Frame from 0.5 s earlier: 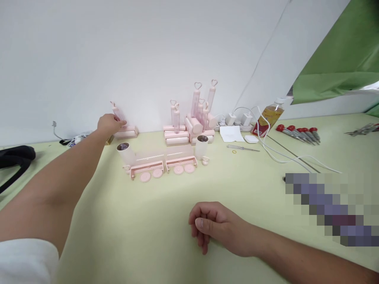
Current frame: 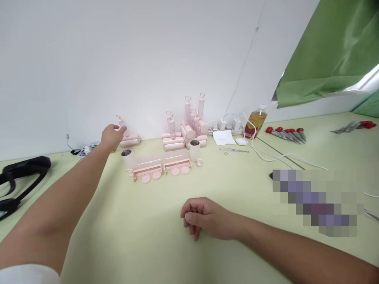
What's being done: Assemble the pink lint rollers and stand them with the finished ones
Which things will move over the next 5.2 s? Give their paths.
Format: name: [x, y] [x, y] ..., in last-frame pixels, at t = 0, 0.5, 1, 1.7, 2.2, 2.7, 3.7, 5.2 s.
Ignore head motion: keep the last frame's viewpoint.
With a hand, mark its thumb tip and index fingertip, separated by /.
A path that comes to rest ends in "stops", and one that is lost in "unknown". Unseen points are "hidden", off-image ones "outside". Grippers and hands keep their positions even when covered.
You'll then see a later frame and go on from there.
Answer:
white adhesive paper roll: [194, 150] [194, 150] [194, 150] [194, 150] [194, 152] [195, 147] [157, 200] [157, 198]
round pink end cap: [185, 170] [185, 170] [185, 170] [185, 170] [185, 170] [185, 170] [184, 171] [170, 194]
left hand: [126, 128]/[119, 128] [155, 196]/[156, 190] [151, 192]/[151, 191] [152, 195]/[153, 191] [151, 195]/[153, 190] [152, 195]/[153, 191] [167, 211]/[162, 197] [165, 208]/[165, 194]
right hand: [184, 216]/[184, 221] [183, 221]/[184, 220] [189, 202]/[189, 204] [195, 141]/[197, 143] [193, 142]/[197, 146] [192, 145]/[191, 130] [184, 183]/[180, 174] [169, 202]/[177, 200]

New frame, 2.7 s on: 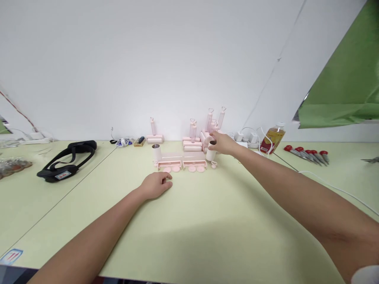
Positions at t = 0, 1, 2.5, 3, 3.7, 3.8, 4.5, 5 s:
white adhesive paper roll: [211, 151] [177, 184] [176, 185] [177, 185] [177, 185] [177, 184] [173, 180] [178, 181]
round pink end cap: [201, 169] [199, 170] [186, 184] [186, 183] [186, 182] [186, 182] hidden hidden
left hand: [171, 183]/[171, 181] [185, 192]/[181, 182] [182, 192]/[182, 183] [183, 195]/[185, 186] [183, 193]/[183, 183] [183, 193]/[183, 183] [176, 176]/[172, 168] [178, 186]/[175, 176]
right hand: [209, 148]/[209, 136] [199, 179]/[196, 171] [186, 188]/[193, 189] [186, 189]/[190, 185] [193, 180]/[198, 169] [195, 180]/[200, 168] [193, 182]/[191, 173] [195, 178]/[193, 172]

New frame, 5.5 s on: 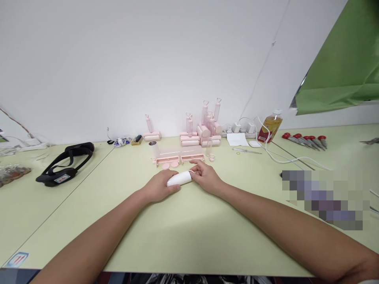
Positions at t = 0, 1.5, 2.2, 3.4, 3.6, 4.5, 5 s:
white adhesive paper roll: [179, 179] [174, 176] [174, 177] [172, 177] [172, 179] [163, 170] [172, 182]
round pink end cap: [192, 174] [182, 171] [182, 173] hidden hidden hidden hidden
pink roller holder frame: [192, 158] [192, 158] [192, 158] [192, 158] [194, 162] [182, 200] [182, 199]
left hand: [180, 186]/[180, 178] [177, 179]/[178, 170] [178, 178]/[178, 169] [172, 171]/[176, 162] [172, 171]/[176, 163] [162, 158]/[163, 156] [176, 169]/[178, 166]
right hand: [190, 173]/[188, 163] [189, 182]/[185, 172] [191, 178]/[188, 164] [202, 168]/[200, 161] [203, 165]/[202, 165] [193, 189]/[187, 190] [185, 181]/[197, 186]

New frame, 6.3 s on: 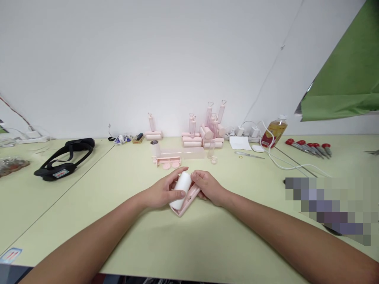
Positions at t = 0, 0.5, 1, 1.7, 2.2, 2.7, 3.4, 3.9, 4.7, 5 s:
white adhesive paper roll: [181, 191] [180, 182] [180, 181] [179, 182] [179, 186] [179, 189] stops
pink roller holder frame: [189, 200] [185, 190] [186, 189] [186, 191] [186, 193] [187, 186] stops
left hand: [186, 194]/[187, 169] [178, 189]/[188, 171] [183, 190]/[190, 177] [184, 190]/[187, 181] [189, 198]/[188, 187] [186, 209]/[188, 185] [187, 211]/[185, 184] [188, 207]/[187, 189] [189, 205]/[184, 188] [188, 206]/[184, 190]
right hand: [190, 172]/[193, 183] [189, 177]/[190, 184] [190, 178]/[188, 189] [189, 182]/[188, 192] [186, 190]/[187, 197] [182, 198]/[190, 197] [184, 203]/[192, 200] stops

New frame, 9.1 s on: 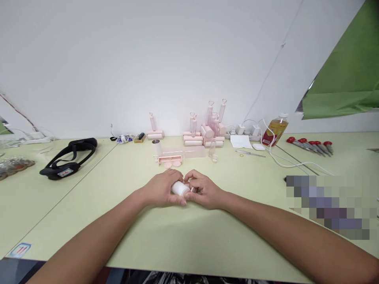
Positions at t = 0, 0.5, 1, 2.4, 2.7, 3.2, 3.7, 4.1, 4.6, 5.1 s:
white adhesive paper roll: [180, 189] [180, 188] [183, 185] [186, 183] [184, 189] [183, 189] [182, 184] [182, 181] [183, 180] [182, 176]
pink roller holder frame: [187, 185] [187, 183] [190, 181] [194, 180] [193, 186] [191, 186] [191, 183] [192, 181] [193, 181] [187, 182]
left hand: [190, 205]/[184, 187] [188, 208]/[189, 184] [188, 203]/[189, 180] [192, 195]/[195, 175] [192, 208]/[191, 183] [191, 209]/[188, 182] [192, 199]/[187, 180] [190, 190]/[184, 178] [188, 188]/[184, 177] [184, 183]/[181, 168]
right hand: [185, 198]/[196, 196] [185, 199]/[193, 195] [186, 196]/[188, 189] [188, 188]/[192, 187] [187, 200]/[193, 196] [187, 199]/[192, 195] [186, 192]/[190, 188] [187, 188]/[186, 177] [186, 189]/[186, 176] [194, 171]/[194, 165]

